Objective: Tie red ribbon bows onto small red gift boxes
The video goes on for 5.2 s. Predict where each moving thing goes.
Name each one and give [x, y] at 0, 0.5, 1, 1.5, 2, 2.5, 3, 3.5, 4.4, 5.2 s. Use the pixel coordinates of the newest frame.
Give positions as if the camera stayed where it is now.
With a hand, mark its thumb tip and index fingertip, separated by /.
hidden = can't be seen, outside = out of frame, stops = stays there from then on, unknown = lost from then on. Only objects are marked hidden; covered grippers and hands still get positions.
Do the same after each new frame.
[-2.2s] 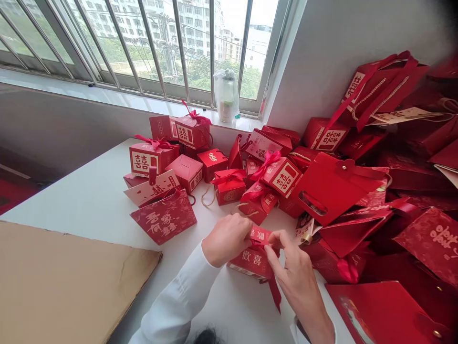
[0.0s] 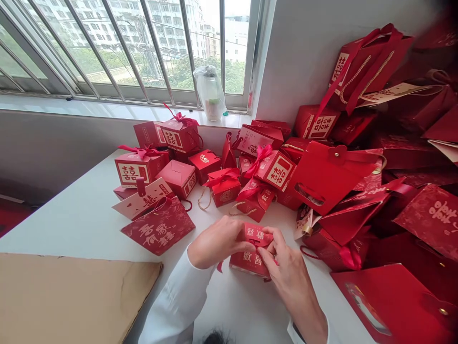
red satin ribbon: [256, 245] [255, 241] [238, 244] [247, 245] [248, 246] [249, 247] [251, 246] [251, 245] [254, 244] [269, 236]
left hand: [253, 244]/[243, 247] [248, 229]/[237, 241] [219, 238]/[220, 251] [237, 254]/[230, 246] [232, 248]/[225, 250] [231, 252]/[226, 253] [237, 251]/[230, 256] [235, 247]/[227, 251] [249, 260]/[241, 261] [271, 241]/[272, 240]
right hand: [265, 248]/[261, 234] [264, 247]/[261, 239] [266, 249]/[261, 242] [266, 249]/[260, 244] [266, 246]/[263, 240] [271, 243]/[268, 239] [272, 244]/[274, 249] [270, 247]/[279, 261] [274, 235]/[280, 246] [274, 236]/[278, 247]

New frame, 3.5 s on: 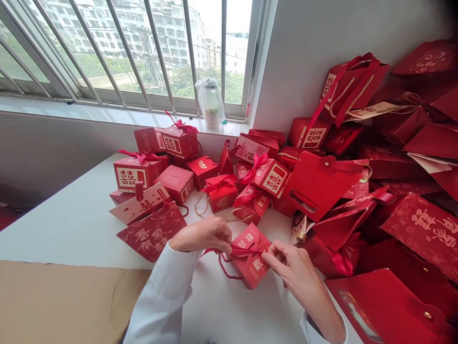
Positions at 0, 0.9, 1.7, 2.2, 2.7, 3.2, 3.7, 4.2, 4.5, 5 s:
small red gift box: [251, 256] [254, 253] [254, 257] [255, 256] [255, 257] [256, 258] [259, 258] [258, 261] [261, 259] [257, 261]
red satin ribbon: [248, 251] [251, 251] [265, 242] [269, 241] [270, 245] [265, 242] [264, 235] [262, 243] [266, 245] [261, 247]
left hand: [232, 254]/[224, 257] [245, 266]/[237, 267] [267, 247]/[268, 246] [264, 258]/[269, 254] [266, 252]/[267, 255] [266, 254]/[259, 241] [265, 249]/[263, 224] [262, 243]/[266, 241] [264, 243]/[261, 246] [263, 242]/[264, 241]
right hand: [267, 253]/[274, 267] [270, 242]/[276, 252] [270, 243]/[274, 253] [273, 245]/[271, 242] [277, 241]/[276, 231] [272, 231]/[269, 215] [278, 224]/[268, 222] [270, 254]/[262, 260] [287, 266]/[273, 262] [269, 256]/[270, 257]

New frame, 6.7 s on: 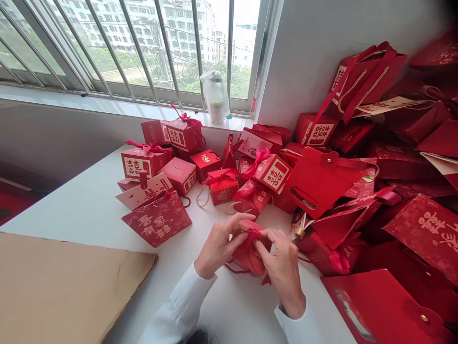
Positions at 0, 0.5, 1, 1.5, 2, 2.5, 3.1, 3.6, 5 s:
red satin ribbon: [253, 234] [253, 238] [253, 236] [252, 237] [250, 241] [250, 243] [261, 243] [251, 241] [257, 238]
left hand: [249, 232]/[257, 221] [252, 238]/[252, 223] [253, 236]/[251, 219] [250, 235]/[247, 216] [233, 234]/[235, 219] [239, 229]/[240, 220] [252, 243]/[257, 244] [237, 236]/[235, 236] [254, 239]/[253, 245]
right hand: [256, 238]/[256, 243] [256, 237]/[256, 244] [260, 236]/[256, 234] [261, 234]/[261, 239] [273, 239]/[272, 245] [272, 234]/[268, 229] [268, 234]/[268, 243] [261, 238]/[267, 246] [260, 233]/[267, 243]

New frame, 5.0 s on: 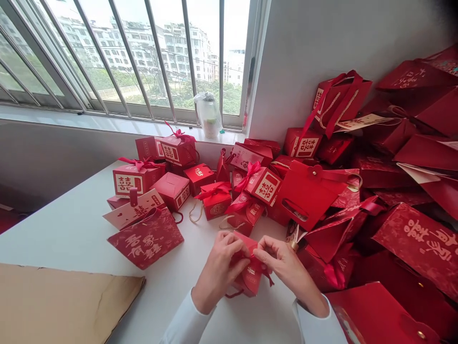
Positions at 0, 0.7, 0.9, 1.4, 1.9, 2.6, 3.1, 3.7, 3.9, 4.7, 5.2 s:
left hand: [248, 256]/[247, 262] [237, 237]/[229, 256] [235, 234]/[230, 253] [231, 238]/[231, 251] [229, 238]/[231, 250] [249, 255]/[247, 260] [253, 257]/[252, 250] [251, 250]/[246, 260] [250, 251]/[245, 261] [230, 260]/[227, 261] [234, 281]/[229, 302]
right hand: [254, 248]/[261, 260] [255, 251]/[265, 257] [254, 250]/[264, 257] [254, 245]/[266, 256] [254, 250]/[267, 265] [257, 246]/[269, 258] [258, 242]/[266, 251] [270, 265]/[266, 267] [268, 288]/[256, 290] [252, 249]/[254, 252] [251, 249]/[257, 259]

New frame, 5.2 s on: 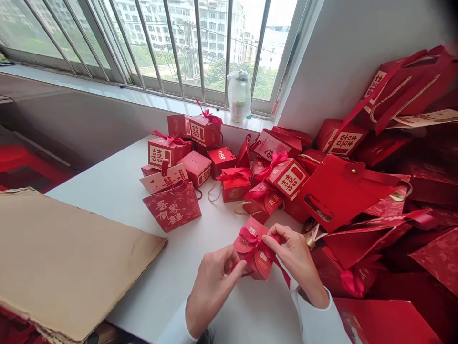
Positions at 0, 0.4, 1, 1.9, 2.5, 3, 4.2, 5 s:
red satin ribbon: [257, 242] [251, 242] [254, 239] [263, 243] [271, 253] [265, 250] [263, 245] [264, 245]

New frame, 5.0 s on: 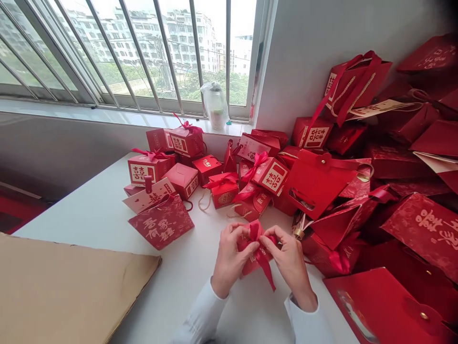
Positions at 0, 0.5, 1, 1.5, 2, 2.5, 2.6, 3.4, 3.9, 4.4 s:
left hand: [256, 240]/[255, 239] [254, 241]/[252, 242] [254, 241]/[253, 242] [250, 232]/[249, 236] [249, 231]/[249, 239] [247, 231]/[250, 236] [247, 231]/[250, 236] [258, 241]/[253, 238] [257, 249]/[256, 236] [259, 256]/[257, 234]

